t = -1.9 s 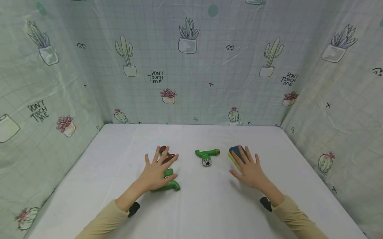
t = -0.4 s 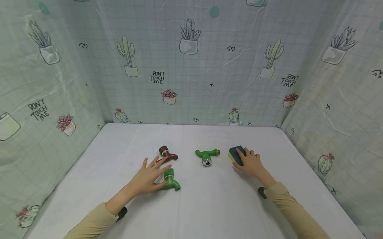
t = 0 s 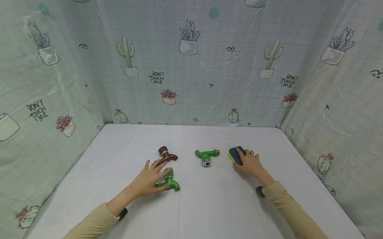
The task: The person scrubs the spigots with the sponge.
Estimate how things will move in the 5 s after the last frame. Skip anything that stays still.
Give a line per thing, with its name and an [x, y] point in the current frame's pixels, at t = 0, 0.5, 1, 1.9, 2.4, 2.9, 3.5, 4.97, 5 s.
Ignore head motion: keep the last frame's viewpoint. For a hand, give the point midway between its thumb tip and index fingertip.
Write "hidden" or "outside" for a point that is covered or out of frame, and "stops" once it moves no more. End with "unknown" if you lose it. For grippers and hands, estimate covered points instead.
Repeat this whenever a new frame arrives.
green spigot: [169, 182] [169, 182] [169, 182] [169, 183] [170, 182] [171, 173] [177, 162] [196, 180] [196, 181]
blue and yellow sponge: [237, 155] [237, 154] [238, 157] [234, 165] [233, 166] [231, 166] [227, 169] [208, 166] [208, 166]
left hand: [169, 178] [169, 180] [169, 181] [171, 180] [170, 180] [170, 170] [175, 159] [191, 162] [191, 163]
right hand: [235, 156] [237, 156] [239, 158] [236, 165] [234, 166] [232, 166] [224, 170] [204, 173] [204, 172]

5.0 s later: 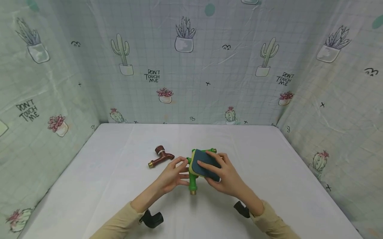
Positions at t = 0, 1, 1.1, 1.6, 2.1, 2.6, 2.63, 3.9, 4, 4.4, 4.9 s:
green spigot: [193, 180] [190, 170] [190, 169] [190, 168] [191, 171] [190, 168] [190, 169] [197, 182] [198, 182] [201, 182] [198, 170]
blue and yellow sponge: [205, 165] [206, 170] [209, 167] [215, 164] [209, 169] [216, 165] [216, 165] [209, 163] [209, 163] [210, 163] [216, 161]
left hand: [187, 162] [184, 155] [183, 156] [182, 154] [189, 161] [186, 161] [186, 161] [194, 161] [195, 162] [193, 162] [187, 161]
right hand: [201, 172] [203, 178] [204, 176] [213, 173] [205, 179] [212, 174] [212, 173] [206, 171] [205, 172] [206, 170] [210, 168]

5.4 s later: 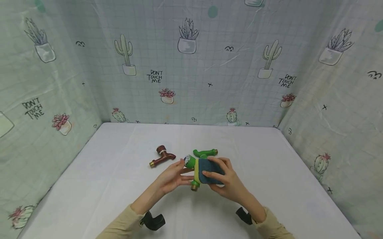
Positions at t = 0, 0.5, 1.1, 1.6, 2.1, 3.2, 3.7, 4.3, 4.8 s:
green spigot: [192, 165] [198, 169] [194, 167] [200, 168] [196, 166] [201, 169] [200, 167] [197, 170] [196, 174]
blue and yellow sponge: [209, 171] [218, 160] [209, 174] [220, 164] [213, 173] [219, 163] [213, 178] [209, 184] [212, 179]
right hand: [203, 179] [213, 168] [206, 183] [215, 172] [209, 183] [216, 168] [209, 181] [207, 189] [209, 182]

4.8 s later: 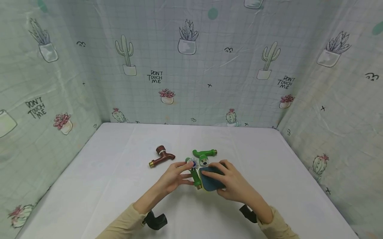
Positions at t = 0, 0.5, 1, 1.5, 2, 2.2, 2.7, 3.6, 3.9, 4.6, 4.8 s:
green spigot: [195, 173] [194, 168] [193, 163] [196, 166] [192, 172] [193, 168] [192, 166] [198, 172] [200, 172] [197, 176] [195, 178]
blue and yellow sponge: [211, 179] [217, 169] [207, 174] [212, 165] [211, 167] [214, 167] [219, 164] [215, 164] [217, 163] [213, 163] [210, 167]
left hand: [191, 163] [188, 162] [189, 162] [190, 161] [190, 161] [190, 162] [190, 166] [198, 171] stops
right hand: [208, 182] [212, 172] [202, 176] [208, 166] [207, 170] [210, 168] [215, 166] [211, 167] [213, 166] [208, 167] [204, 170]

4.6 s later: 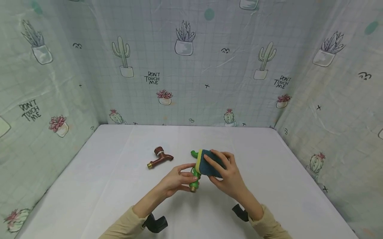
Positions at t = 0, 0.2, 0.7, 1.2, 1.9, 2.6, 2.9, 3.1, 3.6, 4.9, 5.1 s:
green spigot: [195, 177] [193, 178] [195, 177] [193, 172] [193, 173] [193, 175] [193, 175] [191, 170] [190, 162] [188, 163] [189, 168]
blue and yellow sponge: [211, 163] [208, 167] [210, 161] [209, 154] [211, 154] [207, 163] [207, 162] [207, 163] [208, 166] [206, 171] [209, 167]
left hand: [195, 172] [195, 171] [196, 173] [193, 170] [193, 173] [193, 173] [192, 172] [190, 170] [186, 163] [186, 161] [188, 166]
right hand: [206, 167] [203, 170] [204, 165] [206, 157] [206, 158] [203, 165] [203, 164] [203, 164] [204, 172] [203, 175] [205, 172]

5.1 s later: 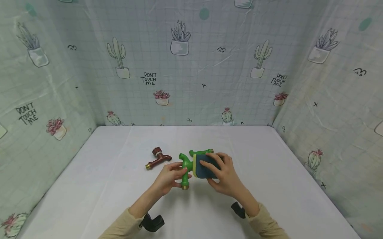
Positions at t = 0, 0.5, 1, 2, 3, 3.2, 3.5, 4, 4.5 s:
green spigot: [187, 167] [189, 170] [186, 164] [193, 171] [188, 166] [188, 163] [189, 165] [194, 175] [191, 167]
left hand: [186, 166] [188, 170] [184, 163] [192, 174] [186, 166] [185, 166] [188, 166] [189, 169] [185, 164]
right hand: [203, 171] [204, 161] [203, 170] [207, 170] [206, 173] [205, 175] [206, 171] [206, 167] [209, 174]

